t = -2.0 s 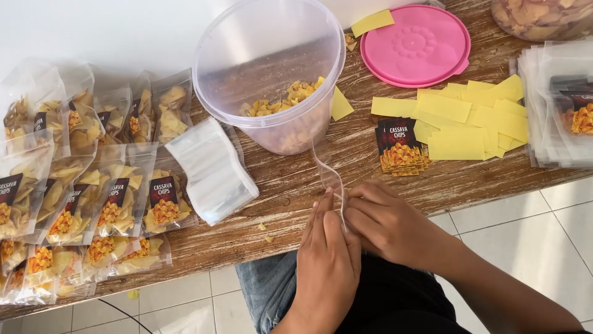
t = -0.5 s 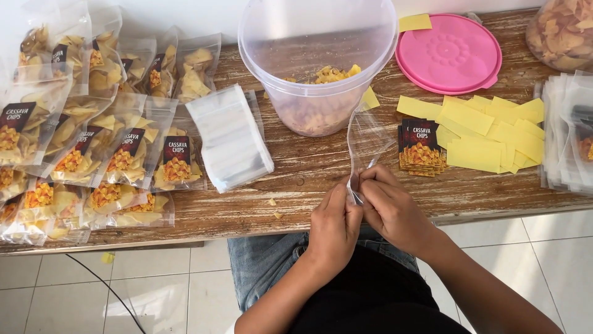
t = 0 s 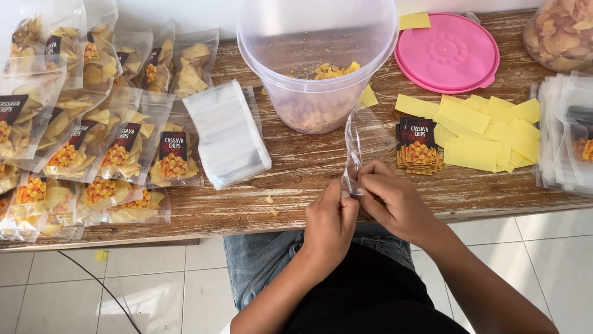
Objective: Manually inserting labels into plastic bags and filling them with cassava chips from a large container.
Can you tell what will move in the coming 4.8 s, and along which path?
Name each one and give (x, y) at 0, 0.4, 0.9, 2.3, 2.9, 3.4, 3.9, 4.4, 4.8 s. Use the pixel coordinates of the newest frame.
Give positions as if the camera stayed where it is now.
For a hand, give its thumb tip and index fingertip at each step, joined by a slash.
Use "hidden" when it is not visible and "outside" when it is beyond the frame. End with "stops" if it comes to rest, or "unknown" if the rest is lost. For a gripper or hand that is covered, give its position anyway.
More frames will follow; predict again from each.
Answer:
clear plastic zip bag: (361, 153) (352, 153) (341, 167) (337, 179) (338, 164) stops
cassava chips sticker label: (418, 141) (418, 141) (418, 141) (418, 141) (416, 144) (443, 131) (351, 184) (336, 213) (337, 206)
left hand: (342, 194)/(350, 203) (345, 200)/(354, 196) (340, 188)/(323, 165) (321, 194)/(322, 178) (336, 193)/(326, 182) (332, 189)/(324, 183) (330, 194)/(312, 172) (330, 200)/(332, 202) (338, 192)/(341, 183)
right hand: (359, 190)/(367, 206) (351, 184)/(364, 175) (348, 193)/(344, 182) (350, 160)/(357, 123) (408, 144)/(426, 122) (449, 130)/(463, 112) (359, 188)/(363, 173) (357, 195)/(350, 186) (348, 190)/(345, 185)

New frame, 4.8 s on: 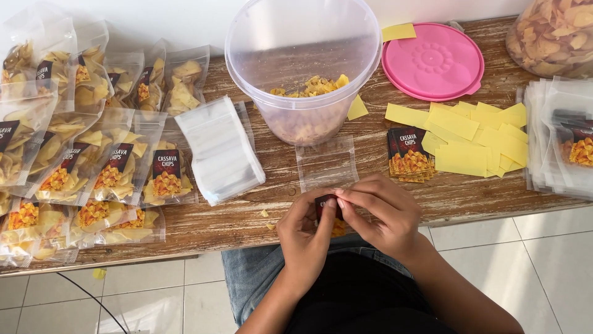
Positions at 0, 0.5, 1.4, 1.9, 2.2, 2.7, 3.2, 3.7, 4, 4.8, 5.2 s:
cassava chips sticker label: (331, 215) (323, 211) (321, 216) (319, 219) (319, 219) (318, 218) (344, 204) (344, 198) (316, 190) (330, 193) (349, 200)
yellow sticker backing paper: hidden hidden hidden hidden hidden hidden hidden (351, 189) (349, 185) (448, 129) (470, 138)
left hand: (332, 201)/(335, 192) (333, 200)/(335, 194) (340, 202)/(340, 193) (339, 201)/(340, 194) (339, 202)/(340, 193) (339, 203)/(339, 194) (350, 221)/(342, 205) (334, 213)/(331, 210) (296, 202)/(299, 201) (296, 206)/(302, 205) (310, 211)/(314, 209)
right hand: (341, 199)/(338, 194) (344, 205)/(341, 198) (345, 201)/(348, 201) (346, 204)/(347, 201) (345, 202)/(347, 203) (348, 202)/(347, 204) (346, 216)/(347, 214) (344, 211)/(346, 209) (372, 188)/(370, 191) (481, 140)/(479, 137) (504, 138)/(523, 114)

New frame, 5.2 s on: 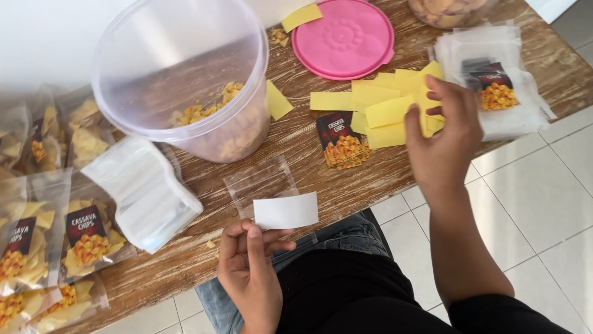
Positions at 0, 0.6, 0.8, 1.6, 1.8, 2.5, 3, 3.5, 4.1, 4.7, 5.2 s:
cassava chips sticker label: (285, 211) (257, 222) (256, 223) (282, 192) (279, 196) (279, 203) (278, 205) (278, 205) (274, 207) stops
yellow sticker backing paper: (390, 111) (379, 117) stops
left hand: (252, 231)/(256, 227) (240, 248)/(245, 254) (244, 248)/(248, 256) (268, 231)/(268, 212) (270, 225)/(265, 199) (296, 245)/(251, 195) (296, 243)/(253, 198) (297, 244)/(252, 203) (296, 244)/(250, 205) stops
right hand: (420, 104)/(428, 78) (275, 226)/(282, 227) (274, 225)/(280, 226) (301, 197)/(297, 188) (295, 197)/(292, 191) (292, 206)/(295, 197) (291, 209)/(296, 201) (291, 208)/(296, 199) (290, 205)/(290, 188) (289, 205)/(265, 181) (293, 236)/(266, 219)

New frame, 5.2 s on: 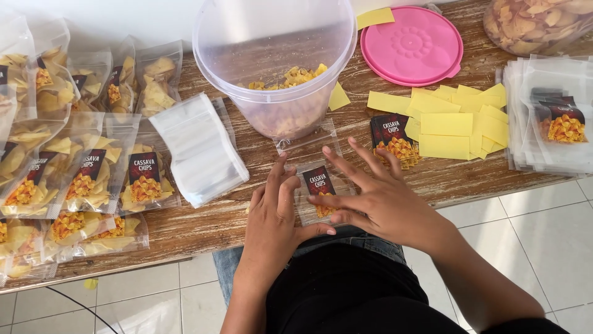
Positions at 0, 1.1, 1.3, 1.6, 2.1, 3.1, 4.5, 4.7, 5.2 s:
clear plastic zip bag: (315, 173) (315, 176) (312, 192) (292, 200) (284, 212) (278, 208) (277, 208) (279, 202) (313, 181)
cassava chips sticker label: (321, 190) (321, 194) (326, 206) (303, 226) (279, 217) (274, 209) (264, 227) (269, 207) (293, 183)
left hand: (337, 229)/(302, 185) (334, 232)/(310, 199) (335, 231)/(314, 214) (286, 203)/(310, 207) (323, 223)/(320, 244) (315, 219)/(322, 234) (322, 204)/(313, 234) (340, 209)/(328, 239) (372, 227)/(355, 214)
right hand: (333, 221)/(309, 199) (323, 182)/(317, 139) (333, 172)/(343, 136) (322, 203)/(312, 194) (325, 227)/(319, 207) (326, 230)/(312, 215) (329, 212)/(325, 207) (333, 211)/(317, 191) (341, 199)/(328, 178)

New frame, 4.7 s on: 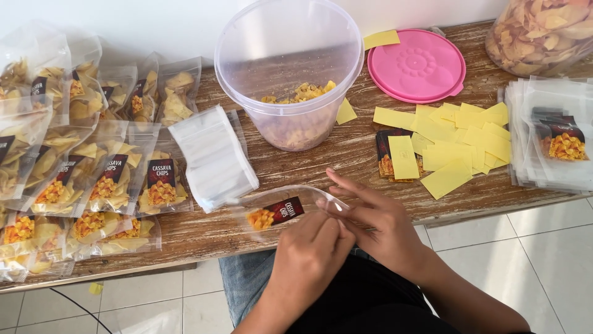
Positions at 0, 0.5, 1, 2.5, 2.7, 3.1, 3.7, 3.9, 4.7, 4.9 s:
clear plastic zip bag: (285, 210) (317, 191) (330, 206) (338, 262) (339, 258) (295, 224) (298, 217) (294, 222) (299, 224) (300, 224)
cassava chips sticker label: (275, 213) (299, 192) (307, 206) (322, 277) (328, 271) (299, 247) (304, 237) (301, 244) stops
left hand: (343, 218)/(331, 246) (373, 236)/(357, 222) (338, 256)/(289, 178) (350, 233)/(371, 263) (347, 237)/(364, 241) (252, 195)/(313, 174) (258, 187)/(303, 168) (261, 192)/(289, 197) (263, 196)/(315, 174) (265, 195)/(314, 175)
right hand: (336, 219)/(321, 200) (344, 208)/(332, 189) (350, 224)/(338, 191) (355, 281)/(351, 255) (353, 261)/(345, 242) (294, 95)/(308, 94) (313, 126)/(303, 120) (324, 127)/(320, 129) (317, 105)/(304, 103) (307, 103)/(290, 102)

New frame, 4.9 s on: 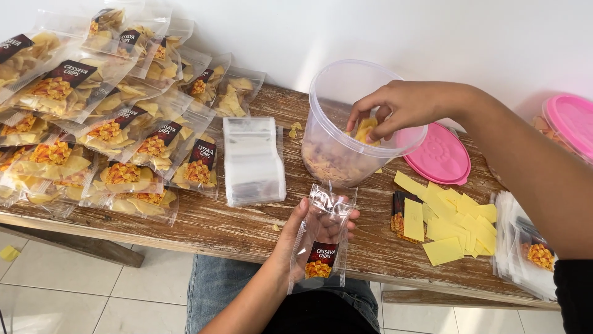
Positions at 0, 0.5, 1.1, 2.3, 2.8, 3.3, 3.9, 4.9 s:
handful of cassava chips: (368, 132) (383, 112) (355, 185) (346, 212) (326, 243) (325, 241) (332, 238) (333, 236)
left hand: (306, 201)/(346, 200) (310, 205)/(344, 204) (318, 216)/(347, 208) (317, 217)/(351, 204) (315, 219)/(349, 210) (312, 215)/(348, 190) (323, 210)/(347, 179) (323, 206)/(349, 176)
right hand: (369, 139)/(350, 133) (382, 120)/(368, 104) (360, 191)/(341, 179) (357, 221)/(334, 201) (366, 157)/(357, 157) (350, 138)/(338, 132) (338, 168)/(327, 154) (342, 176)/(318, 156)

